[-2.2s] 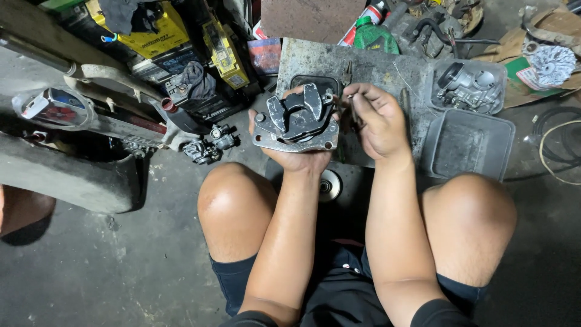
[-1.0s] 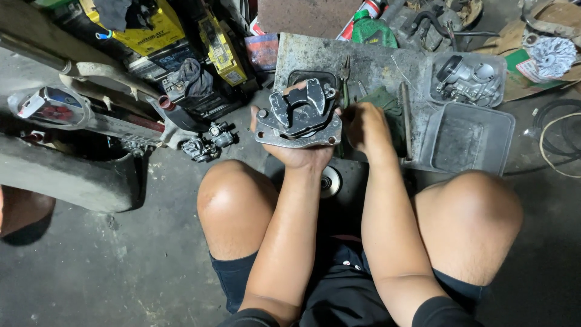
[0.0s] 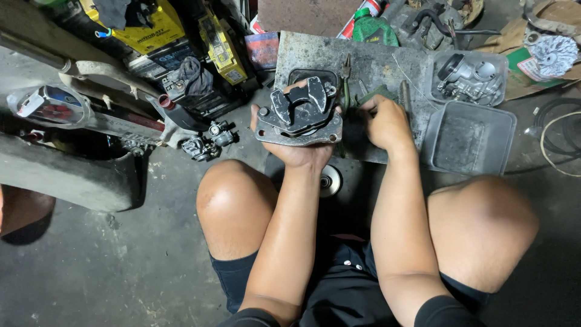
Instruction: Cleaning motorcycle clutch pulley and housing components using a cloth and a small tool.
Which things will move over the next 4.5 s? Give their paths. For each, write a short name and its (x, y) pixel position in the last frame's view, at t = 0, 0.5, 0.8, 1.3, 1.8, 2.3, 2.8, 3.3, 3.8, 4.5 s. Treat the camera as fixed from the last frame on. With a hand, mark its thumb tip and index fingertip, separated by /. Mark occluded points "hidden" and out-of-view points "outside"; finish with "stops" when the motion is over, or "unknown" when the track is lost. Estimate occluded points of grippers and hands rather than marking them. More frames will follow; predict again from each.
black brake caliper with metal bracket: (300, 113) (315, 113) (327, 114) (343, 115) (347, 116) (351, 122) (348, 114) (339, 111) (337, 110) (333, 109)
worn grey brake pad: (306, 124) (317, 125) (329, 125) (345, 127) (349, 128) (354, 134) (351, 127) (340, 136) (334, 139) (334, 140)
worn grey brake pad: (305, 114) (318, 114) (331, 115) (347, 115) (351, 119) (357, 125) (354, 119) (349, 119) (347, 117) (345, 115)
small metal retaining pin: hidden (411, 107) (442, 113) hidden hidden hidden hidden hidden hidden hidden
left hand: (249, 108)/(296, 84) (267, 105)/(310, 97) (279, 101)/(327, 93) (295, 96)/(354, 89) (300, 94)/(358, 91) (310, 91)/(367, 95) (305, 93)/(348, 89) (294, 97)/(341, 87) (293, 98)/(341, 85) (288, 101)/(339, 87)
right hand: (364, 115)/(365, 112) (422, 107)/(408, 103) (449, 114)/(446, 104) (455, 141)/(451, 133) (457, 132)/(462, 124) (389, 133)/(396, 110) (381, 127)/(388, 114) (357, 150)/(367, 133) (350, 155)/(359, 140) (333, 160)/(345, 134)

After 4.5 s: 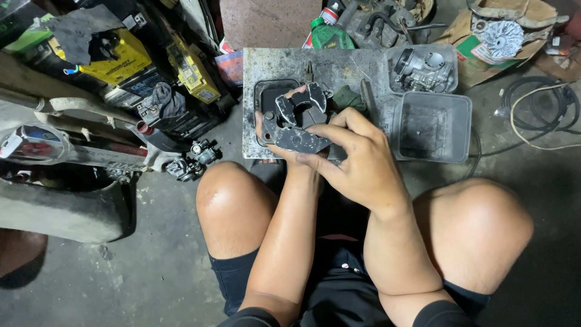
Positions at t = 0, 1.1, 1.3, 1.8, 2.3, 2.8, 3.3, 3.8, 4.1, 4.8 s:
black brake caliper with metal bracket: (300, 112) (301, 112) (301, 111) (308, 118) (314, 114) (324, 110) (327, 109) (322, 110) (314, 111) (311, 112)
worn grey brake pad: (300, 140) (329, 118) (339, 117) (389, 96) (458, 87) (459, 119) (451, 120) (460, 67) (446, 66) (439, 68)
worn grey brake pad: (311, 116) hidden hidden (316, 123) (324, 119) (336, 116) (337, 116) (332, 116) (324, 116) (319, 117)
left hand: (256, 109)/(302, 90) (252, 110)/(302, 87) (252, 110)/(304, 88) (259, 108)/(312, 90) (272, 102)/(319, 85) (283, 99)/(333, 83) (283, 97)/(334, 82) (274, 97)/(327, 84) (265, 98)/(317, 87) (259, 99)/(314, 86)
right hand: (301, 158)/(308, 133) (359, 105)/(352, 138) (372, 104)/(363, 137) (436, 80)/(413, 117) (463, 102)/(454, 100) (452, 121)/(453, 118) (459, 122)/(458, 117) (462, 82)/(461, 75) (453, 77)/(450, 73) (433, 85)/(439, 85)

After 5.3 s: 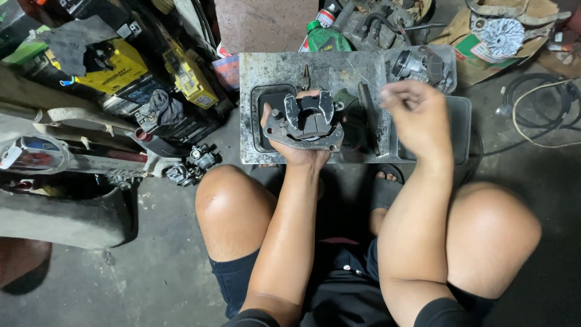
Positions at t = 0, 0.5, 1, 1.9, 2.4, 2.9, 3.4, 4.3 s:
black brake caliper with metal bracket: (306, 120) (307, 121) (305, 121) (311, 119) (312, 120) (313, 119) (311, 123) (334, 134)
worn grey brake pad: (314, 124) (314, 127) (335, 124) (485, 58) (442, 71) (439, 68) (434, 68) (434, 68)
left hand: (259, 105)/(311, 93) (260, 106)/(310, 94) (260, 106)/(310, 93) (269, 105)/(318, 91) (271, 104)/(321, 91) (267, 105)/(316, 94) (267, 105)/(315, 94) (304, 92)/(337, 95)
right hand: (387, 94)/(384, 89) (347, 115)/(347, 112) (368, 104)/(365, 107) (483, 81)/(491, 75) (444, 87)/(445, 83) (432, 89)/(440, 84) (399, 85)/(399, 81) (334, 192)/(326, 88)

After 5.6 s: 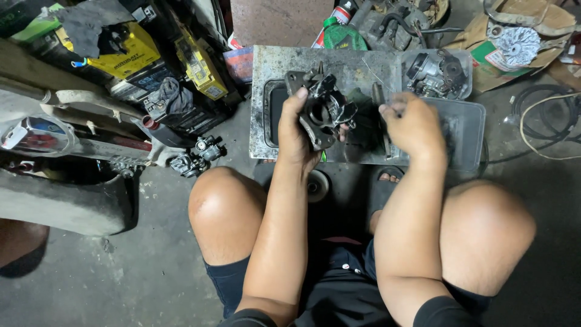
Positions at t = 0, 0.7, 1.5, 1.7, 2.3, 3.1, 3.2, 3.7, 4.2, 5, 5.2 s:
black brake caliper with metal bracket: (320, 109) (294, 109) (281, 108) (282, 108) (287, 108) (297, 110) (298, 110) (299, 106) (300, 107) stops
green-handled needle-nose pliers: (320, 70) (320, 70) (320, 70) (320, 70) (331, 80) (382, 59) (387, 59) (370, 128) (354, 132) stops
left hand: (297, 86)/(328, 92) (261, 99)/(285, 81) (251, 102)/(271, 78) (250, 100)/(274, 82) (257, 98)/(283, 80) (263, 97)/(295, 86) (264, 97)/(296, 85) (267, 87)/(294, 88) (288, 93)/(290, 91) (290, 101)/(293, 106) (290, 102)/(292, 108)
right hand: (384, 111)/(393, 103) (327, 117)/(328, 118) (318, 119)/(331, 117) (322, 122)/(332, 117) (331, 110)/(347, 98) (401, 91)/(389, 107) (402, 86)/(389, 107) (397, 130)/(396, 149) (376, 139)/(382, 158) (369, 136)/(373, 153) (369, 134)/(374, 151)

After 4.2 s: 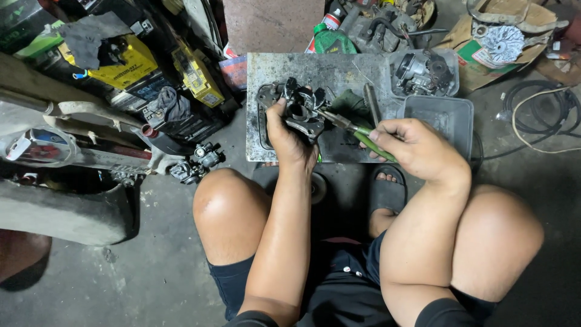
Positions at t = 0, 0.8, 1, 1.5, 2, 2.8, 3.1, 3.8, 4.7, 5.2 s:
black brake caliper with metal bracket: (298, 108) (301, 109) (301, 110) (297, 109) (302, 108) (307, 109) (301, 108) (294, 106) (299, 110) (307, 116)
green-handled needle-nose pliers: (348, 125) (345, 125) (345, 125) (341, 125) (342, 120) (341, 121) (338, 115) (356, 107) (351, 105) (351, 105)
left hand: (286, 95)/(288, 94) (288, 103)/(291, 107) (289, 104)/(291, 110) (285, 103)/(287, 109) (288, 101)/(289, 108) (293, 100)/(293, 108) (291, 98)/(292, 105) (283, 98)/(286, 108) (287, 108)/(286, 95) (295, 118)/(299, 92)
right hand: (373, 138)/(379, 156) (366, 135)/(370, 151) (366, 133)/(372, 150) (363, 129)/(369, 149) (366, 124)/(374, 144) (363, 127)/(369, 146) (360, 127)/(361, 136) (357, 118)/(364, 116) (343, 164)/(343, 168) (328, 201)/(336, 194)

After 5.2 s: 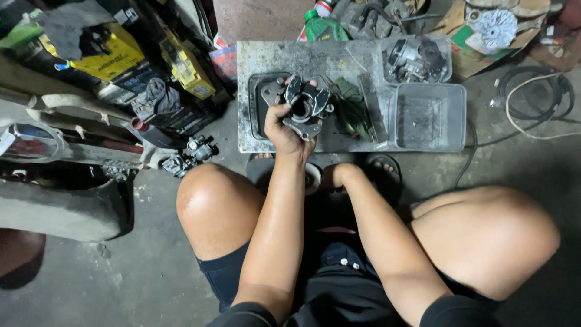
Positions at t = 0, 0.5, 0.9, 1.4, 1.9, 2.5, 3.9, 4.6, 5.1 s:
black brake caliper with metal bracket: (300, 105) (302, 107) (299, 110) (304, 111) (300, 111) (305, 110) (315, 103) (337, 118) (326, 115)
small metal spring clip: (333, 179) (333, 179) (333, 179) (337, 181) hidden hidden (377, 100) (417, 118) (417, 118)
left hand: (287, 107)/(292, 80) (288, 109)/(297, 78) (286, 107)/(289, 83) (292, 111)/(297, 86) (286, 106)/(289, 88) (292, 110)/(294, 91) (281, 96)/(303, 85) (325, 93)/(320, 82) (317, 100)/(305, 76)
right hand: (324, 192)/(332, 185) (344, 186)/(346, 183) (339, 178)/(347, 178) (336, 178)/(341, 176) (338, 182)/(341, 185) (338, 189)/(342, 191) (366, 108)/(370, 94) (327, 161)/(332, 74) (319, 157)/(319, 69)

